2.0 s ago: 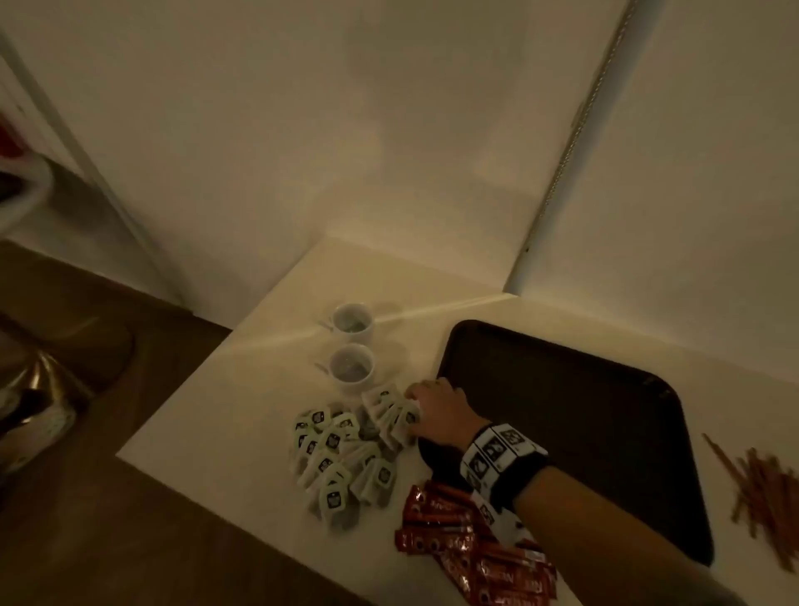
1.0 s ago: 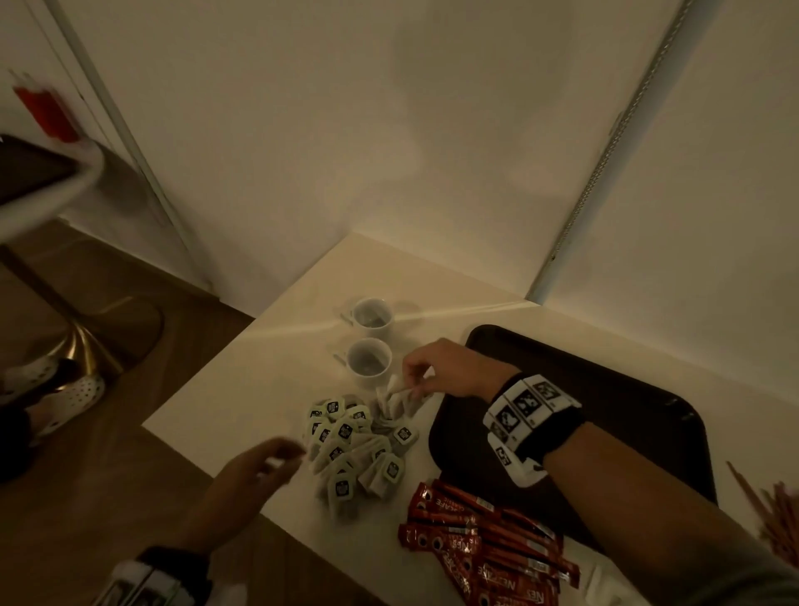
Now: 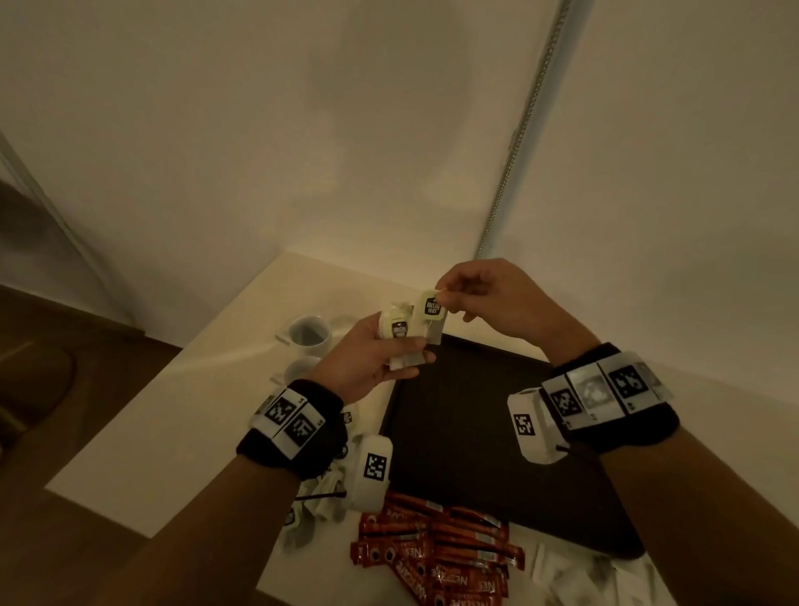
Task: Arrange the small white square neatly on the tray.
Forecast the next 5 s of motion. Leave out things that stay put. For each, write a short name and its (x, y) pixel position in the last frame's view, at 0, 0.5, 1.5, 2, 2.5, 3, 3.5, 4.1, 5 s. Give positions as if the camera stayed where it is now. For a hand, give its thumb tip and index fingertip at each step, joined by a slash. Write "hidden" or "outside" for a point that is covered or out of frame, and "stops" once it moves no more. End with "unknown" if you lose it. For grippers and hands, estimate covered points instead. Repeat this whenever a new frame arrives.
white tea bag: (429, 316) (443, 313) (445, 297) (450, 292) (444, 293) (439, 324) (430, 339) (431, 335) (432, 332)
white tea bag: (401, 337) (413, 338) (422, 327) (423, 325) (426, 332) (369, 314) (348, 335) (363, 343) (377, 308)
left hand: (425, 338)/(429, 317) (431, 308)/(437, 310) (438, 292)/(448, 296) (461, 325)/(456, 307) (448, 313)/(451, 304) (364, 301)/(381, 292) (336, 320)/(359, 311) (354, 335)/(375, 325) (416, 303)/(402, 295)
right hand: (437, 299)/(436, 296) (443, 287)/(455, 292) (449, 282)/(459, 298) (448, 280)/(447, 275) (442, 269)/(443, 271) (451, 312)/(444, 309) (438, 328)/(438, 328) (441, 319)/(441, 317) (410, 271)/(408, 272)

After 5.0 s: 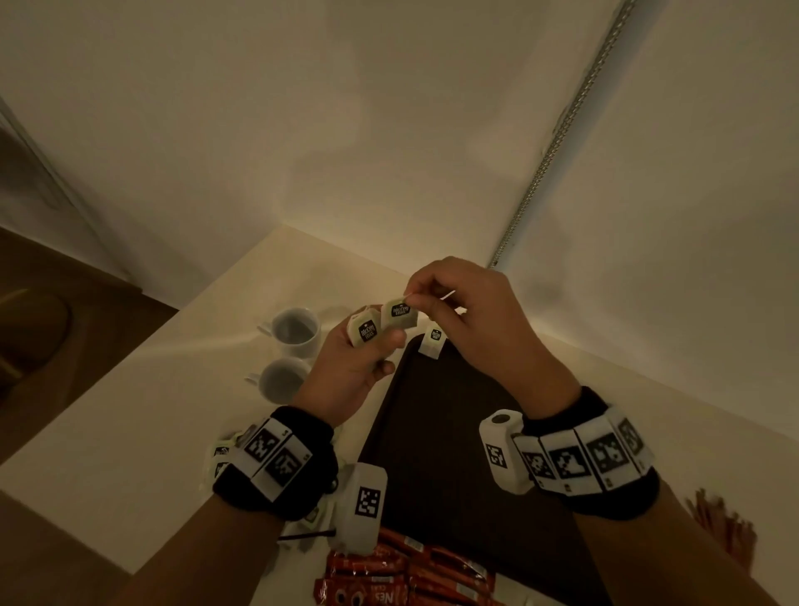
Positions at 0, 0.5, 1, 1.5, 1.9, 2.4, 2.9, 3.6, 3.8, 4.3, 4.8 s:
white tea bag: (399, 314) (414, 310) (422, 310) (436, 313) (447, 369) (452, 353) stops
white tea bag: hidden hidden hidden hidden hidden hidden hidden (408, 309) (403, 304) (409, 296) (464, 381)
white tea bag: (365, 330) (386, 347) (392, 350) (392, 358) (359, 346) (366, 347) (382, 339) (369, 321) (376, 325) (369, 323) (369, 347)
left hand: (414, 331)/(398, 313) (396, 317)/(414, 317) (420, 335)/(426, 319) (396, 326)/(413, 324) (341, 306)/(386, 318) (352, 308)/(390, 320) (362, 295)/(416, 324) (396, 305)/(405, 304) (405, 314)/(416, 310) (403, 317)/(409, 309) (358, 306)/(399, 323)
right hand: (410, 290)/(407, 291) (411, 288)/(418, 291) (420, 290)/(424, 283) (448, 289)/(443, 287) (459, 355)/(458, 352) (464, 341)/(465, 340) (398, 318)/(399, 295) (392, 278)/(402, 287) (395, 271)/(412, 288) (415, 276)/(417, 276) (470, 369)/(469, 366)

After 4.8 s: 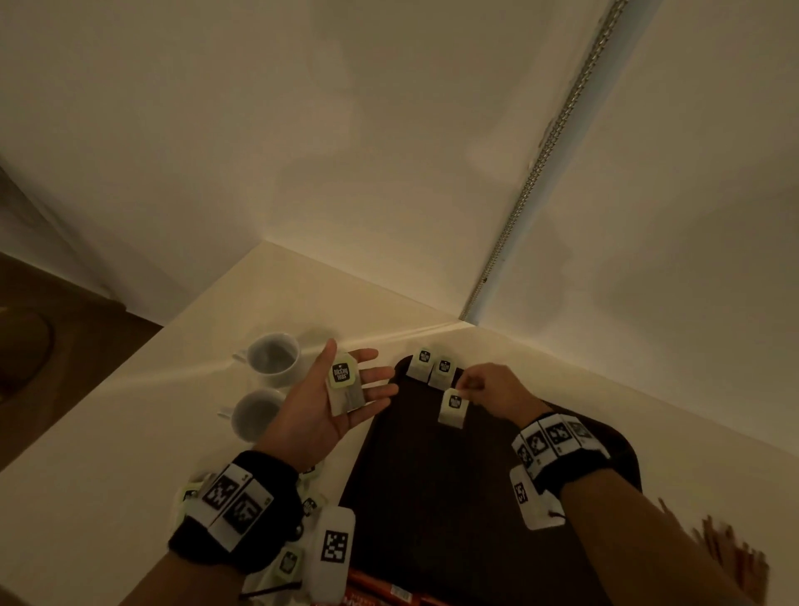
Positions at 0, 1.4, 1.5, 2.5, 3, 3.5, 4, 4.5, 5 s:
white tea bag: (453, 407) (462, 384) stops
white tea bag: (345, 382) (378, 344) (380, 343) (381, 335) (417, 350) (415, 384) (418, 372) stops
white tea bag: hidden hidden hidden hidden hidden (297, 465) (297, 465) (293, 467) (239, 474)
left hand: (332, 338)/(378, 354) (372, 330)/(384, 326) (374, 332)/(388, 331) (385, 360)/(397, 345) (338, 378)/(346, 357) (183, 491)/(204, 483) (128, 533)/(152, 521) (131, 556)/(154, 543) (224, 429)/(264, 434)
right hand: (459, 394)/(458, 390) (371, 316)/(385, 318) (366, 318)/(386, 321) (376, 301)/(391, 315) (419, 328)/(417, 325) (424, 374)/(425, 371) (425, 355)/(429, 350) (298, 482)/(298, 438) (276, 456)/(269, 437)

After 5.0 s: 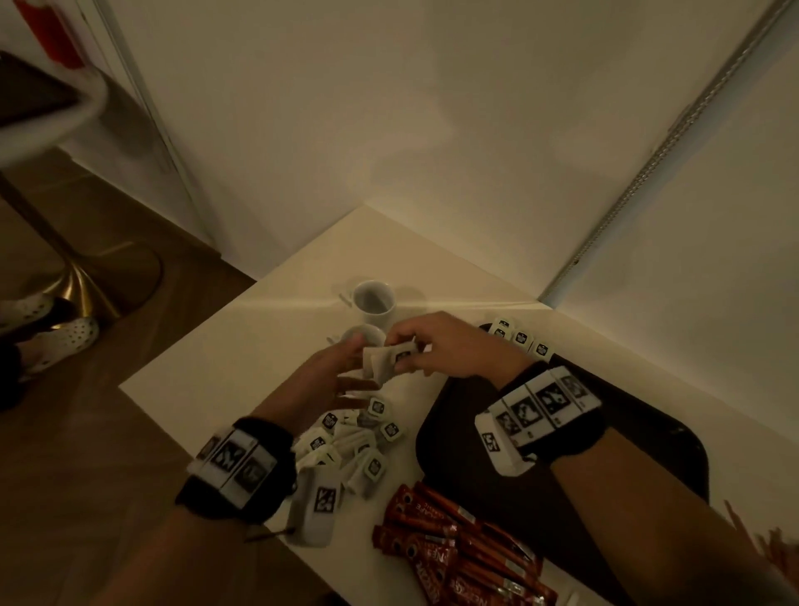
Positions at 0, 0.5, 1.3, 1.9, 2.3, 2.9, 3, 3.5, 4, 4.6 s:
white tea bag: hidden (430, 319) (457, 287) (466, 261) (472, 266) (512, 348) (511, 369) (515, 353) stops
white tea bag: (385, 362) (406, 314) (418, 283) (426, 288) (439, 288) (428, 313) (430, 316) (424, 315) (460, 310) (494, 285)
left hand: (367, 332)/(385, 349) (427, 319)/(443, 311) (449, 269)/(452, 281) (473, 293)/(467, 280) (476, 286)/(475, 274) (415, 272)/(450, 290) (413, 275)/(451, 296) (401, 277)/(439, 296) (439, 262)/(482, 290) (490, 291)/(506, 295)
right hand: (394, 368)/(387, 353) (439, 303)/(438, 293) (456, 259)/(464, 274) (473, 237)/(473, 238) (484, 244)/(482, 243) (524, 336)/(519, 332) (520, 358)/(516, 355) (529, 344)/(525, 344) (456, 292)/(453, 284) (475, 252)/(468, 252)

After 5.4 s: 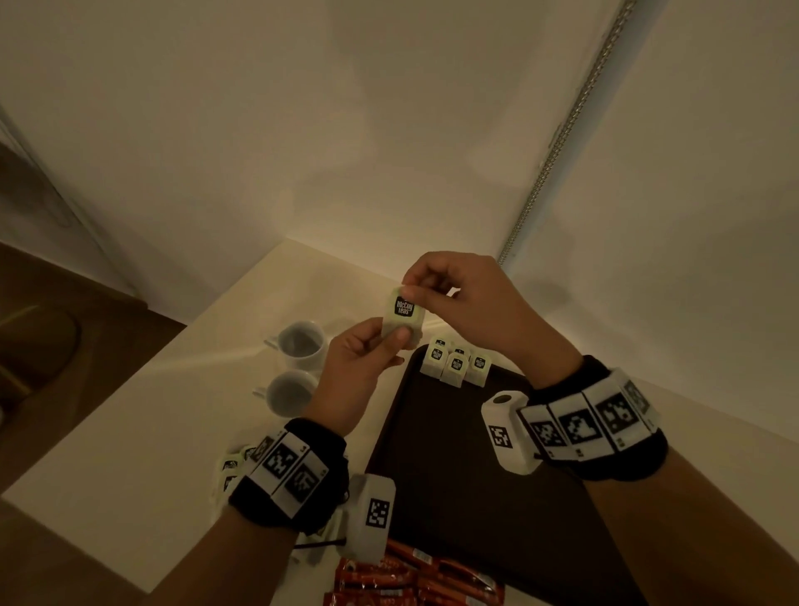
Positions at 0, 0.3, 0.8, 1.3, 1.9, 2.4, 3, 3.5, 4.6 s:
white tea bag: (402, 316) (450, 330) (477, 393) (476, 376) stops
bunch of white tea bags: hidden hidden (311, 526) (311, 526) (303, 533) (302, 538) (294, 531) (297, 532) (318, 399)
left hand: (412, 330)/(412, 325) (391, 363)/(390, 343) (212, 480)/(231, 475) (168, 512)/(190, 505) (185, 528)/(207, 517) (167, 549)/(190, 534) (174, 545)/(196, 532) (194, 524)/(213, 514) (302, 357)/(335, 359)
right hand: (400, 289)/(404, 292) (451, 312)/(454, 313) (487, 382)/(487, 378) (482, 360)/(488, 356) (298, 556)/(288, 488) (305, 547)/(288, 507) (299, 524)/(308, 520) (302, 517)/(293, 504) (332, 356)/(334, 347)

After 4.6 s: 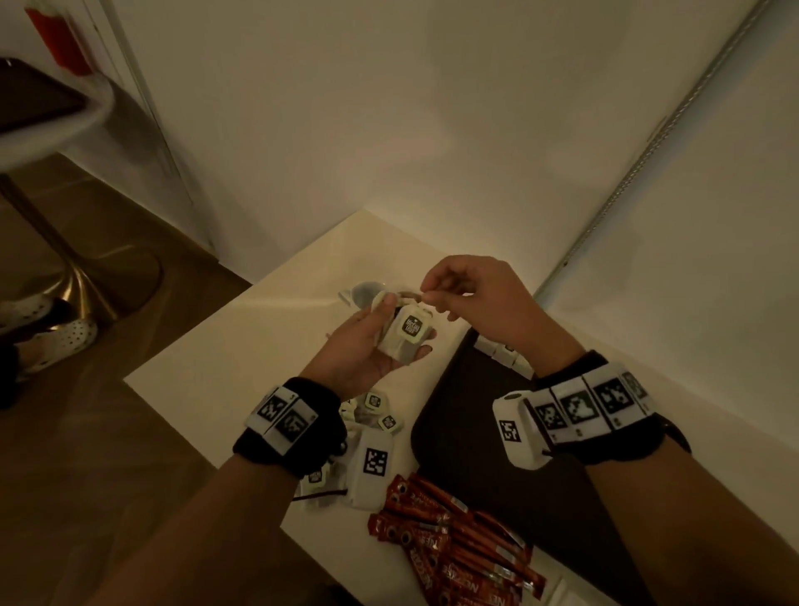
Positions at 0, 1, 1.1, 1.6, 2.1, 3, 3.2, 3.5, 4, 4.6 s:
white tea bag: hidden (406, 416) (406, 416) (400, 404) (444, 319) (449, 297) (450, 274) (460, 256) (487, 330) (483, 349)
bunch of white tea bags: (404, 331) (359, 318) (349, 319) (347, 325) (400, 325) (409, 311) (406, 299) (409, 280) (396, 301) (406, 310)
left hand: (393, 296)/(419, 303) (368, 294)/(376, 296) (356, 289)/(365, 293) (380, 323)/(381, 324) (434, 322)/(432, 321) (444, 311)/(444, 308) (447, 300)/(442, 286) (449, 275)/(443, 262) (384, 265)/(418, 281) (385, 270)/(431, 294)
right hand: (420, 298)/(423, 290) (437, 384)/(435, 370) (433, 413)/(431, 397) (405, 401)/(402, 394) (422, 290)/(436, 293) (446, 273)/(455, 276) (459, 251)/(463, 254) (476, 236)/(480, 235) (499, 321)/(494, 318) (495, 341)/(495, 339)

